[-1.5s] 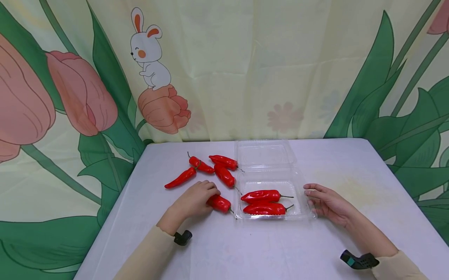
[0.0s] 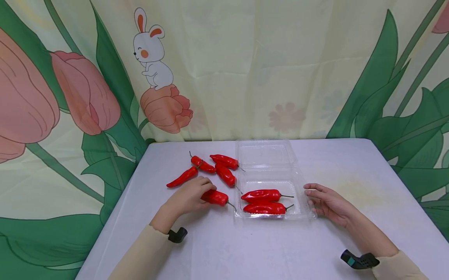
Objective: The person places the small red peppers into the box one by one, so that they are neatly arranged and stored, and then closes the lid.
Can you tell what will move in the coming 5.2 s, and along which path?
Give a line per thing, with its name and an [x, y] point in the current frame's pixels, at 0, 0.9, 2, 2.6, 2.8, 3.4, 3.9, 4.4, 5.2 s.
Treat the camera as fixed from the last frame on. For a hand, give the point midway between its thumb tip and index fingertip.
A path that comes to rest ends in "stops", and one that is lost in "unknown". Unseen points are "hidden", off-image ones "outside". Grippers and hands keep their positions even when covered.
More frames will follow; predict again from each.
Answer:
red chili pepper: [213, 197] [215, 193] [232, 185] [242, 185] [244, 185] [254, 184] [259, 183] [263, 183] [265, 184]
left hand: [215, 200] [216, 196] [234, 188] [244, 188] [246, 188] [255, 186] [259, 185] [262, 187] [265, 187]

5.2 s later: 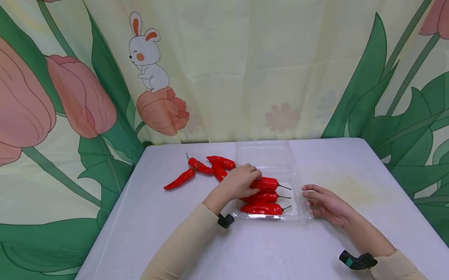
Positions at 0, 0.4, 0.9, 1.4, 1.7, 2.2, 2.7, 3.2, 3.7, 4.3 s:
left hand: [262, 187] [263, 187] [261, 188] [260, 188] [260, 188] [258, 188] [255, 186] [252, 187] [246, 183] [242, 183]

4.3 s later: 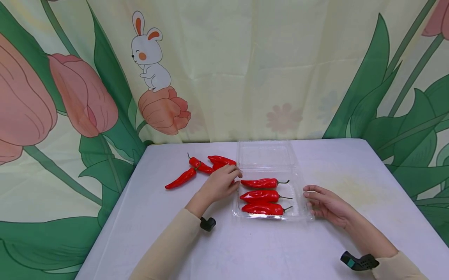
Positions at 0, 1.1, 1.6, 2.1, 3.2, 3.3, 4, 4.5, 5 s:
left hand: [243, 183] [229, 186] [223, 186] [217, 190] [207, 187] [206, 186] [196, 179] [188, 179] [185, 179]

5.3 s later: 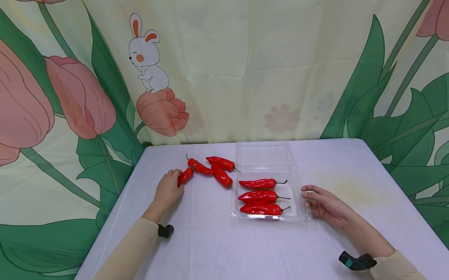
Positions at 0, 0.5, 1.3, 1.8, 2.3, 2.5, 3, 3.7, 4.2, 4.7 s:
red chili pepper: [182, 180] [182, 179] [182, 180] [188, 178] [190, 177] [192, 177] [197, 177] [203, 177] [208, 179] [215, 180]
left hand: [184, 181] [184, 181] [184, 182] [189, 183] [192, 180] [193, 180] [197, 179] [203, 179] [207, 181] [214, 181]

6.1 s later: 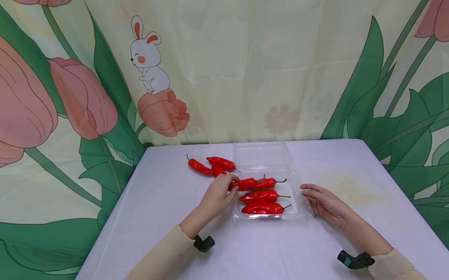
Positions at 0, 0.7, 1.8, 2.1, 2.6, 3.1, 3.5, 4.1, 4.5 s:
red chili pepper: [241, 185] [254, 194] [265, 204] stops
left hand: [242, 187] [254, 193] [265, 205] [265, 205] [264, 205] [262, 203] [259, 199] [252, 195] [245, 191]

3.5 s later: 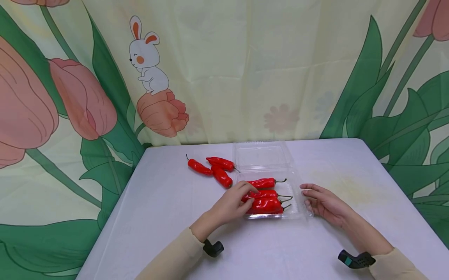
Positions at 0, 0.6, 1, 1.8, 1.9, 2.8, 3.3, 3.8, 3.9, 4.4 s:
left hand: [259, 199] [251, 195] [245, 191] [236, 185] [236, 185] [227, 179] [220, 175] [212, 172] [211, 172] [202, 170]

